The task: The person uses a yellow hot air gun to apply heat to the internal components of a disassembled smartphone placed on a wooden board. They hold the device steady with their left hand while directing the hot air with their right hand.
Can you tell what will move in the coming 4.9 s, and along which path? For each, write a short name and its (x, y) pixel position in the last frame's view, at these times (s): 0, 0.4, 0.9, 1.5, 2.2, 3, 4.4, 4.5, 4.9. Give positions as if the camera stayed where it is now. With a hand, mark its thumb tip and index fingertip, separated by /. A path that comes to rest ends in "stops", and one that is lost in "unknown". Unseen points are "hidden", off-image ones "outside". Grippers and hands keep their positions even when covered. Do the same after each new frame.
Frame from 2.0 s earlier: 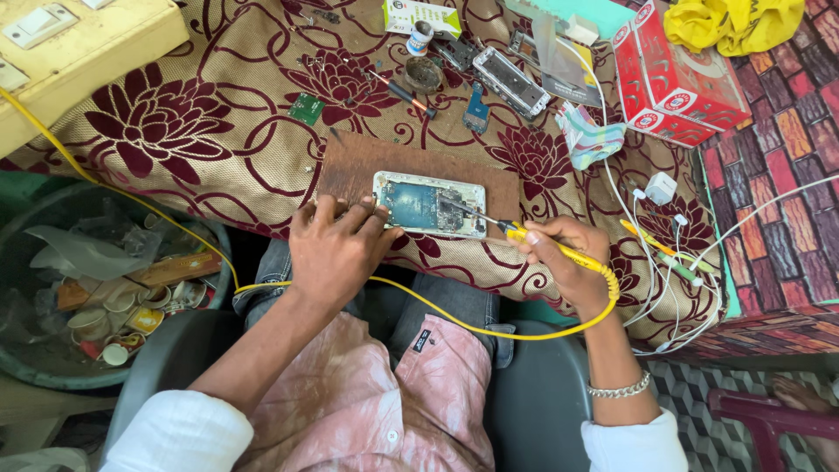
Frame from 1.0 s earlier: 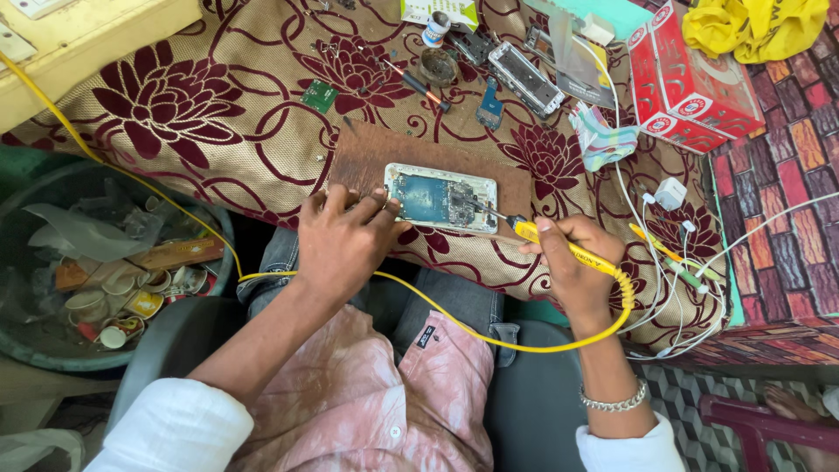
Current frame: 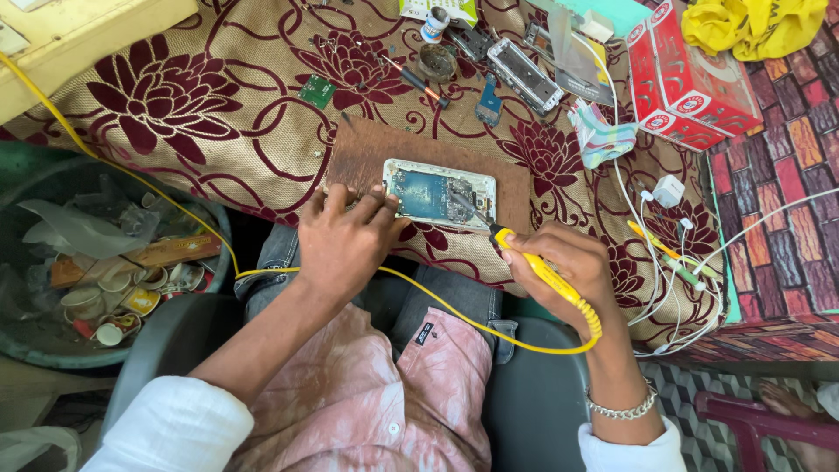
yellow soldering iron: (520, 252) (516, 263) (514, 272) (527, 258) (539, 236) (529, 247) (554, 224) stops
right hand: (508, 252)/(517, 249) (496, 268)/(503, 252) (494, 279)/(501, 262) (510, 277)/(516, 252) (530, 245)/(535, 224) (515, 255)/(520, 233) (572, 215)/(563, 221) stops

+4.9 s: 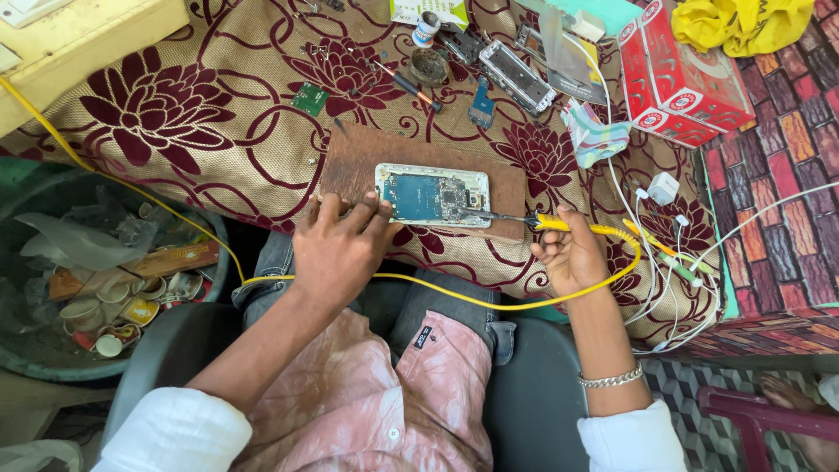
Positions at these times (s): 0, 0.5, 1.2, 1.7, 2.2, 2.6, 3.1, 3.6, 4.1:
yellow soldering iron: (551, 223) (565, 207) (514, 21) outside (461, 8) (457, 7) (472, 4) (442, 8) outside
small white solder spool: (425, 29) (425, 29) (425, 29) (421, 18) (409, 24) (402, 23) (393, 24) (389, 1) (393, 5)
right hand: (564, 208)/(559, 220) (582, 231)/(583, 207) (519, 22)/(524, 19) outside outside/(468, 1) outside/(458, 0) outside (444, 6)/(450, 1) outside

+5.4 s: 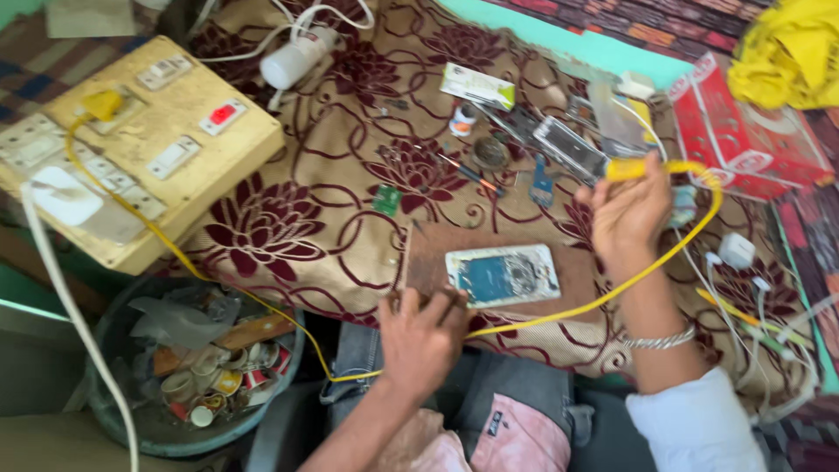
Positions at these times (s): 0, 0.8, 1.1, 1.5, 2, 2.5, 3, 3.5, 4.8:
yellow soldering iron: (624, 169) (604, 256) (604, 259) (607, 262) (608, 273) (607, 272) (606, 276) stops
left hand: (466, 316)/(461, 299) (449, 320)/(453, 302) (451, 313)/(456, 296) stops
right hand: (661, 155)/(632, 158) (648, 251)/(615, 246) (653, 256)/(618, 250) (647, 259)/(617, 254) (637, 264)/(620, 262) (630, 264)/(620, 263) (630, 267)/(619, 266) stops

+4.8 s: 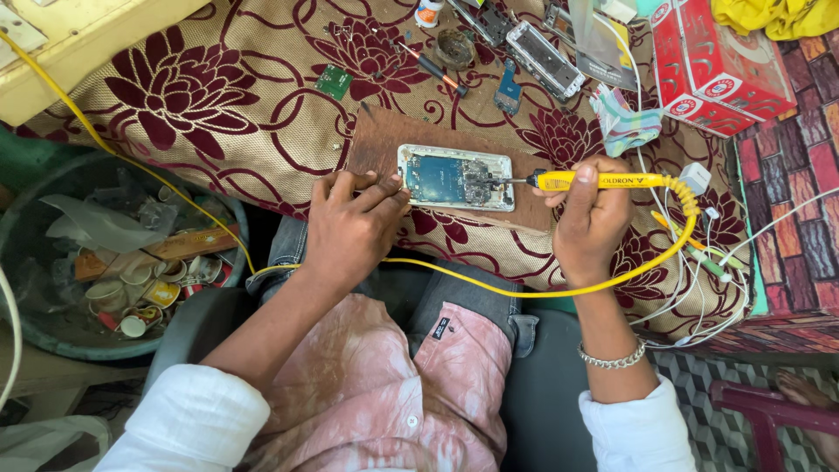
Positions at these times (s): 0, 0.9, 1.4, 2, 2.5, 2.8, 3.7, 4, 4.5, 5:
right hand: (585, 168)/(576, 171) (581, 169)/(571, 173) (588, 168)/(577, 172) (585, 171)/(576, 174) (588, 168)/(579, 171) (584, 171)/(575, 175) (587, 168)/(576, 174) (582, 169)/(573, 174) (573, 175)/(566, 176) (568, 178)/(562, 180)

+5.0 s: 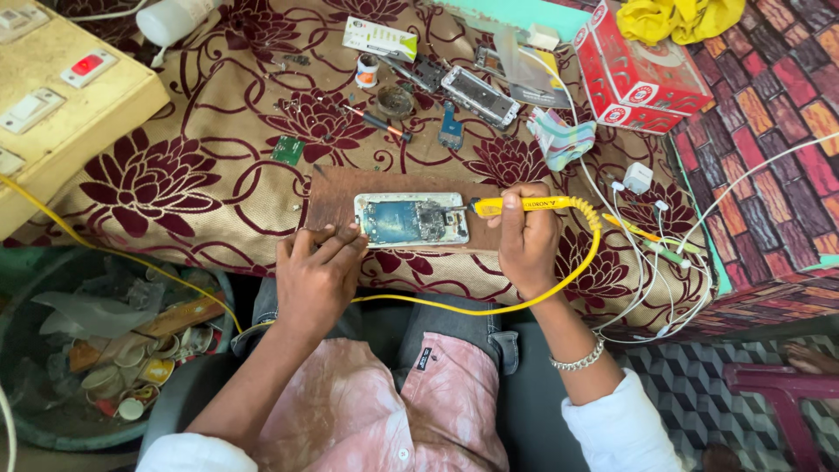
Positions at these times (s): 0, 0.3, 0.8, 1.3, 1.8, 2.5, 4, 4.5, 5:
right hand: (509, 196)/(507, 199) (505, 194)/(502, 199) (498, 202)/(496, 201) (497, 202)/(493, 201) (500, 198)/(495, 198) (530, 186)/(512, 194) (497, 192)/(499, 192) (488, 201)/(488, 200) (489, 202)/(491, 200)

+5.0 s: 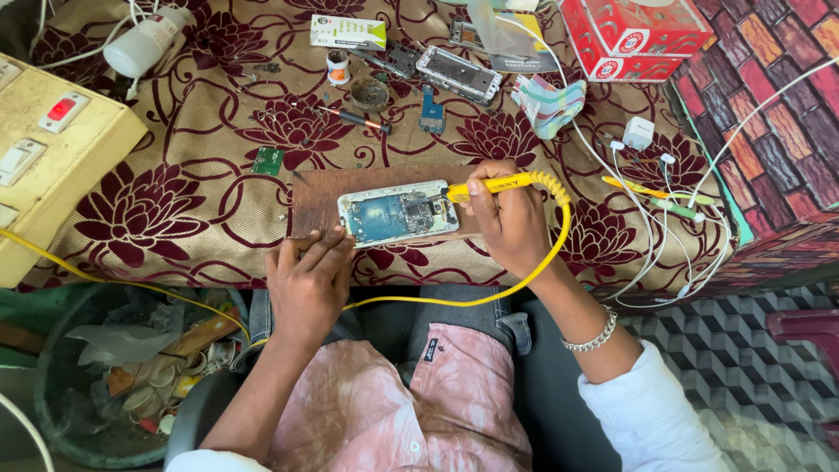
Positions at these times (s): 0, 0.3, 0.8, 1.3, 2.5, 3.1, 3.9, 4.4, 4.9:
yellow soldering iron: (469, 190) (472, 191) (478, 186) (485, 184) (475, 198) stops
right hand: (472, 185)/(476, 182) (474, 182)/(479, 179) (482, 177)/(485, 177) (489, 174)/(492, 174) (478, 189)/(482, 189) stops

